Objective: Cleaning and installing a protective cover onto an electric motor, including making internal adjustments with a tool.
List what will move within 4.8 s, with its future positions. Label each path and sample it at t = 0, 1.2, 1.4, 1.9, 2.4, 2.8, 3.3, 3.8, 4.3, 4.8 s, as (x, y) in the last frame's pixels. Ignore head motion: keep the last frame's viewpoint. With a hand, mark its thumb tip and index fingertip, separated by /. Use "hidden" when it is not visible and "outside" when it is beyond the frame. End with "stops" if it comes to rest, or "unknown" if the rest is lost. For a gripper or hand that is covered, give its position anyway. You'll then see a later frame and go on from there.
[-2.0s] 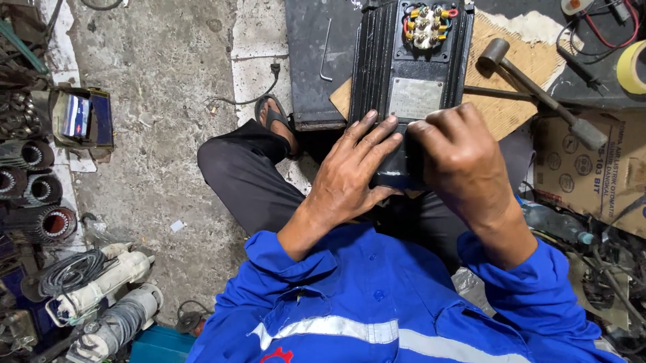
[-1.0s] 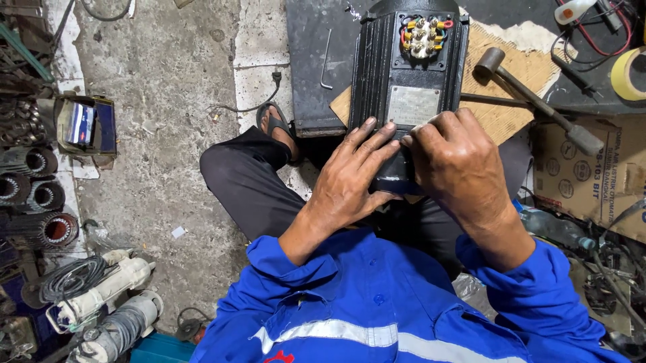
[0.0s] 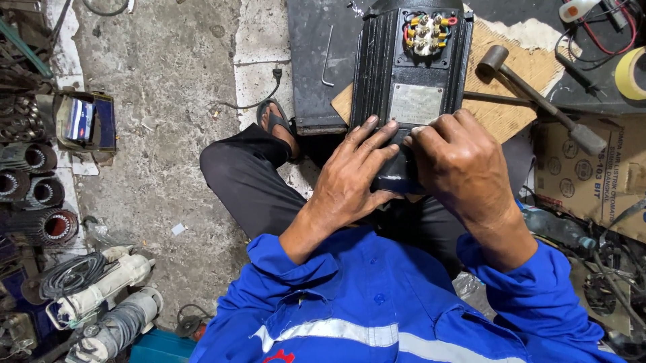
right hand: (418, 136)/(420, 136) (426, 133)/(416, 133) (426, 136)/(417, 134) (420, 139)/(417, 136) (425, 140)/(415, 136) (421, 138)/(420, 137) (421, 139)/(417, 137) (421, 141)/(428, 143) (425, 150)/(412, 137) (431, 153)/(417, 134)

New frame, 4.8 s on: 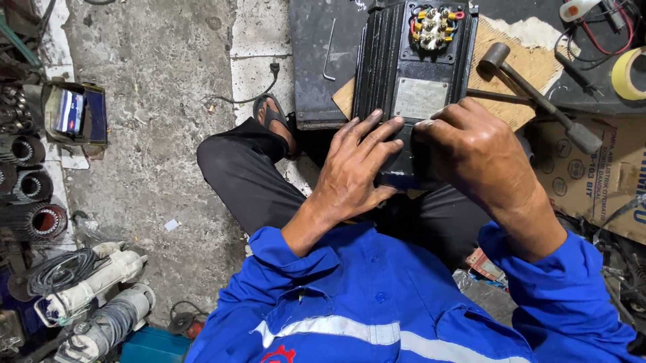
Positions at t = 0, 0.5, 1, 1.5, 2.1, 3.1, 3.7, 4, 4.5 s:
right hand: (435, 144)/(422, 126) (426, 133)/(423, 126) (434, 133)/(432, 129) (430, 135)/(432, 133) (434, 150)/(415, 128) (434, 138)/(429, 127) (438, 142)/(430, 129) (439, 140)/(429, 128) (440, 145)/(426, 128)

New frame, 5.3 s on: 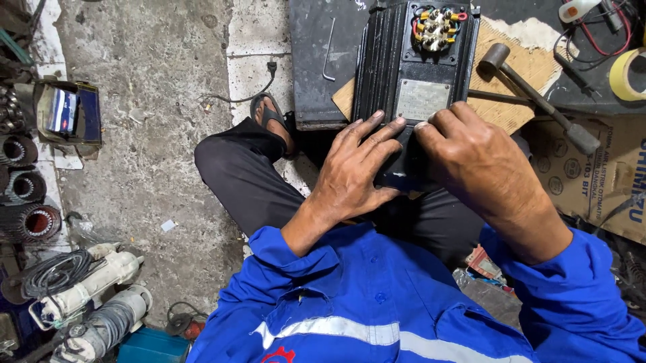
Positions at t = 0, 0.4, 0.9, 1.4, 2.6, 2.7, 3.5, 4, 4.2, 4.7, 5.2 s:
right hand: (433, 142)/(429, 131) (441, 145)/(427, 126) (441, 142)/(420, 127) (442, 144)/(427, 127) (432, 134)/(428, 122) (436, 138)/(426, 126) (438, 149)/(422, 125) (431, 136)/(427, 120) (431, 132)/(430, 127) (435, 137)/(429, 121) (423, 132)/(430, 126)

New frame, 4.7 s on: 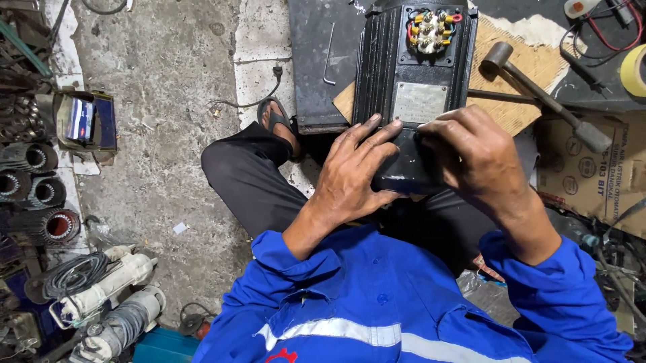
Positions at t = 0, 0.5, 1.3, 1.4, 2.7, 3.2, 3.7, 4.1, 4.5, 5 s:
left hand: (405, 192)/(395, 151) (406, 194)/(394, 153) (405, 193)/(394, 152) (405, 192)/(395, 152) (406, 176)/(420, 127) (407, 175)/(415, 127) (410, 176)/(414, 131) (408, 173)/(413, 125) (409, 181)/(408, 130) (411, 185)/(408, 132)
right hand: (434, 143)/(427, 127) (421, 138)/(428, 132) (428, 144)/(424, 132) (428, 140)/(427, 132) (469, 129)/(473, 100) (462, 122)/(460, 104) (452, 102)/(449, 85) (447, 102)/(449, 78) (453, 102)/(458, 71) (448, 113)/(447, 90)

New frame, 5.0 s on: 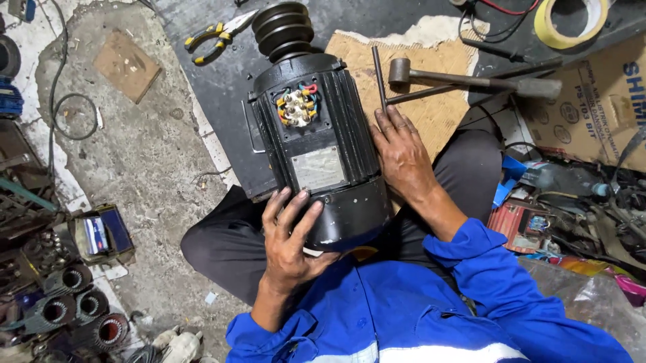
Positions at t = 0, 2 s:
left hand: (349, 244)/(323, 204) (345, 256)/(326, 217)
right hand: (380, 144)/(370, 124) outside

